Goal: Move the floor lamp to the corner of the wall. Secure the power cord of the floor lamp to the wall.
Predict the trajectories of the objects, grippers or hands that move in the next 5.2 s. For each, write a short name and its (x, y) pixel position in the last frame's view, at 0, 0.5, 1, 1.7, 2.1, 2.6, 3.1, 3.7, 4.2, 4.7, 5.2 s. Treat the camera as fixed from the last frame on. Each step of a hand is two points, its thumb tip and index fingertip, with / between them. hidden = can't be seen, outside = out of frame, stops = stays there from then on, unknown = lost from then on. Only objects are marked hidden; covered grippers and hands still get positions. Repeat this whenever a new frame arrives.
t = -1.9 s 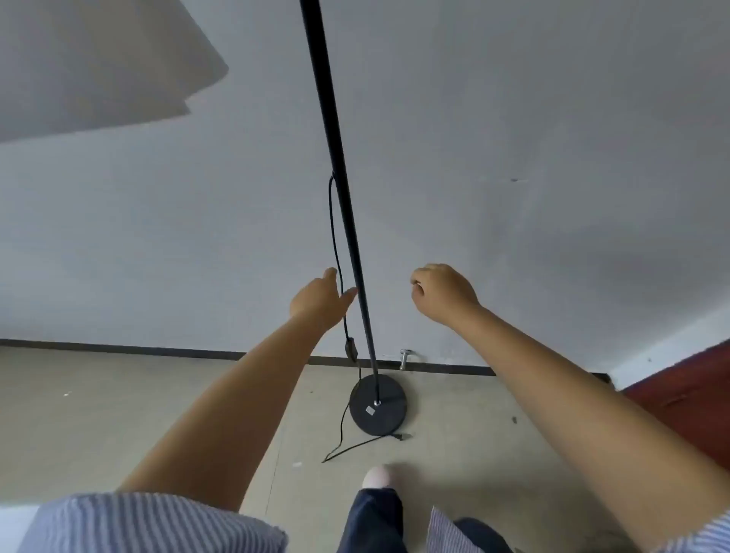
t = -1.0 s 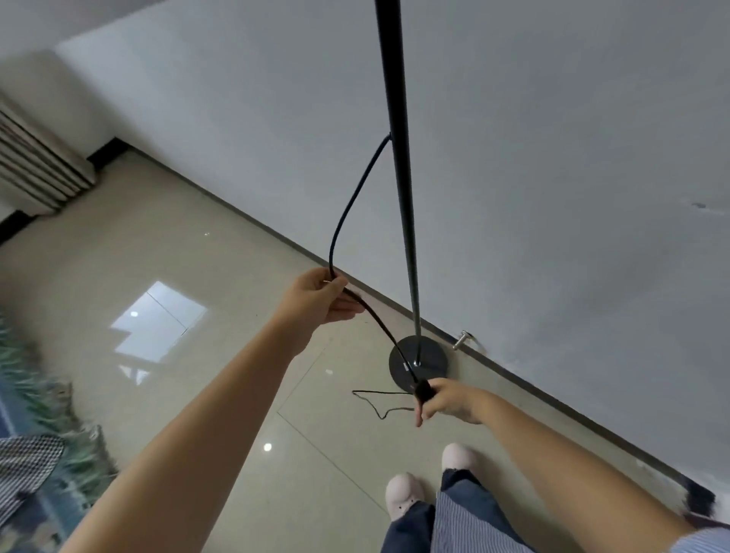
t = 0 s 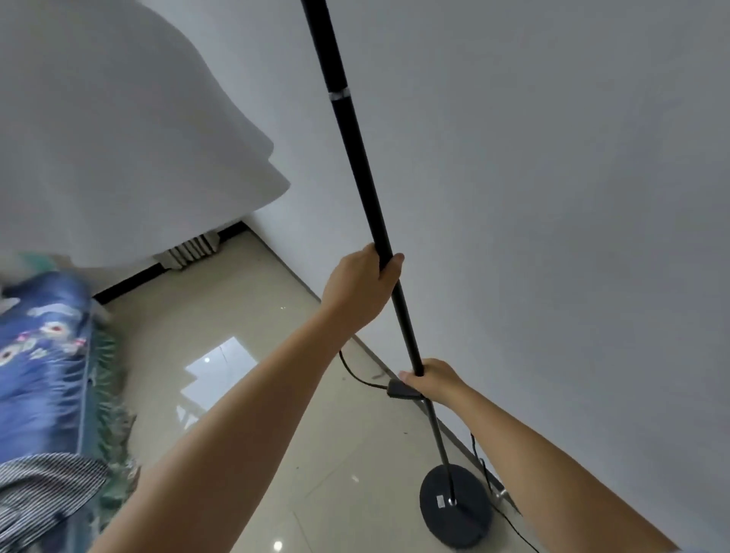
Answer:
black floor lamp with white shade: (388, 268) (223, 313) (43, 304) (57, 208) (68, 178) (92, 153) (104, 143) (126, 137) (135, 132) (135, 125) (152, 114)
black power cord with inline switch: (420, 393) (314, 408) (165, 379) (127, 264) (118, 222) (126, 188) (127, 175) (144, 165) (155, 159) (165, 157) (167, 162)
left hand: (398, 250)/(387, 275) (201, 286)/(203, 295) (3, 271)/outside (23, 182)/(28, 188) (42, 156)/(46, 161) (73, 134)/(77, 138) (89, 128)/(89, 131) (112, 120)/(113, 122) (118, 113)/(117, 113) (126, 112)/(120, 110) (145, 150)/(146, 143)
right hand: (401, 373)/(408, 384) (292, 389)/(305, 397) (137, 364)/(148, 368) (107, 257)/(115, 255) (106, 218)/(110, 214) (118, 186)/(120, 180) (124, 172)/(123, 170) (139, 162)/(138, 159) (145, 152)/(152, 156) (157, 150)/(165, 154) (159, 162)/(164, 165)

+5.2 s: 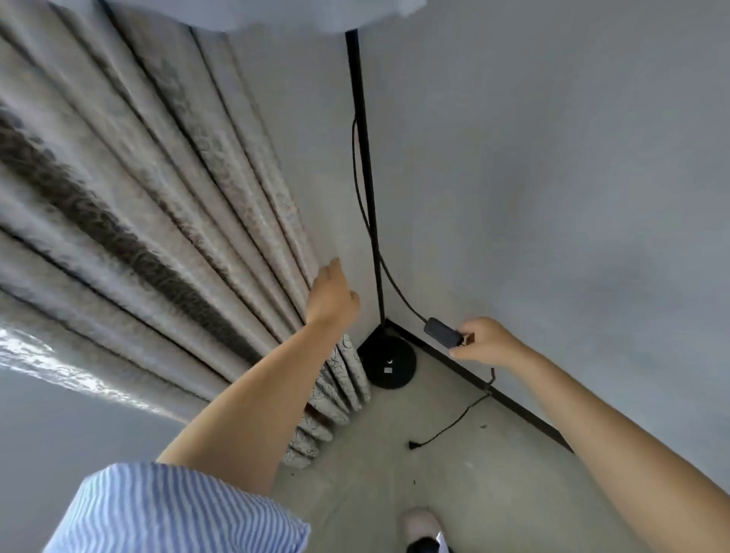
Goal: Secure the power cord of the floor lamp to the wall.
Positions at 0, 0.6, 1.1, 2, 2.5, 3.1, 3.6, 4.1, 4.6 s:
black power cord with inline switch: (462, 341) (398, 467) outside (540, 370) (471, 304) (450, 294) (452, 304) (453, 298) (463, 304)
left hand: (347, 290)/(331, 254) (298, 449)/(310, 392) (404, 512)/(423, 459) (495, 361)/(491, 378) (454, 302)/(455, 302) (431, 291)/(433, 294) (429, 295)/(429, 302) (423, 298)/(428, 304) (432, 294)/(438, 299)
right hand: (448, 355)/(459, 358) (388, 465)/(381, 490) outside (594, 375)/(583, 388) (494, 299)/(488, 303) (463, 293)/(463, 290) (470, 309)/(469, 310) (475, 301)/(471, 302) (482, 321)/(478, 313)

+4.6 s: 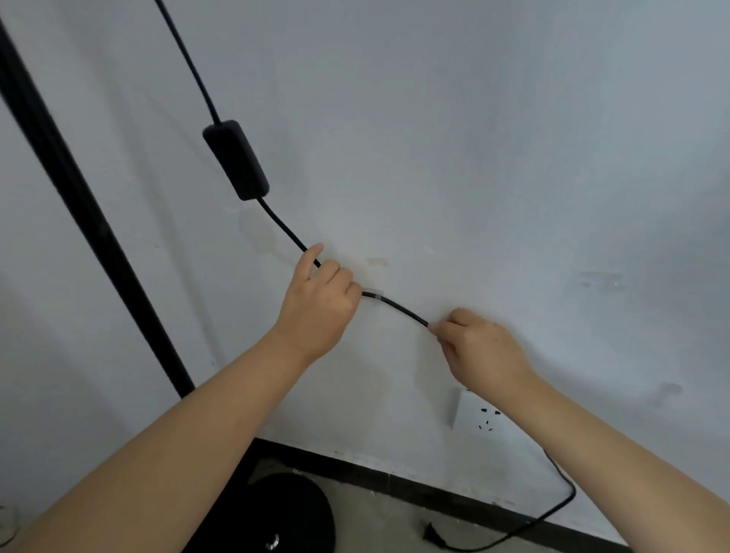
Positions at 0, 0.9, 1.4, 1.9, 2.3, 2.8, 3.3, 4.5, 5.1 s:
black power cord with inline switch: (394, 304) (587, 299) (592, 275) (631, 289) (642, 312) (616, 337) (628, 347) (633, 403) (580, 482)
left hand: (318, 299)/(334, 307) (553, 296)/(552, 294) (552, 283)/(544, 291) (581, 292)/(597, 279) (647, 360)/(640, 361) (645, 385)/(635, 391) (649, 377)/(665, 408) (480, 484)/(484, 479) outside
right hand: (447, 333)/(429, 323) (628, 285)/(622, 285) (635, 244)/(638, 247) (665, 308)/(651, 308) (698, 425)/(697, 445) (656, 432)/(652, 453) (681, 426)/(683, 442) (582, 464)/(577, 474) (509, 512)/(502, 531)

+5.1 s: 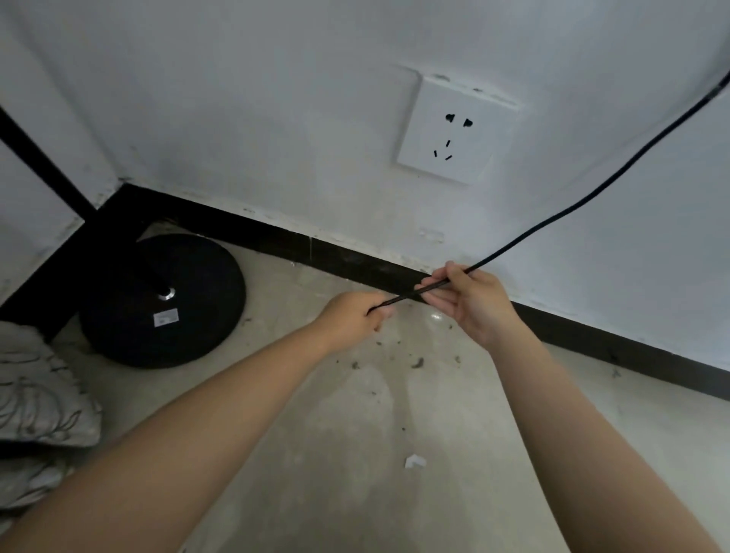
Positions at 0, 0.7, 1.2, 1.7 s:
black power cord with inline switch: (536, 228) (504, 212) (499, 218) (516, 223)
left hand: (387, 304)/(391, 320) (382, 252)/(388, 253) (366, 248)/(376, 248) (372, 242)/(375, 222)
right hand: (443, 262)/(431, 276) (449, 227)/(448, 236) (445, 233)/(435, 243) (458, 240)/(442, 248)

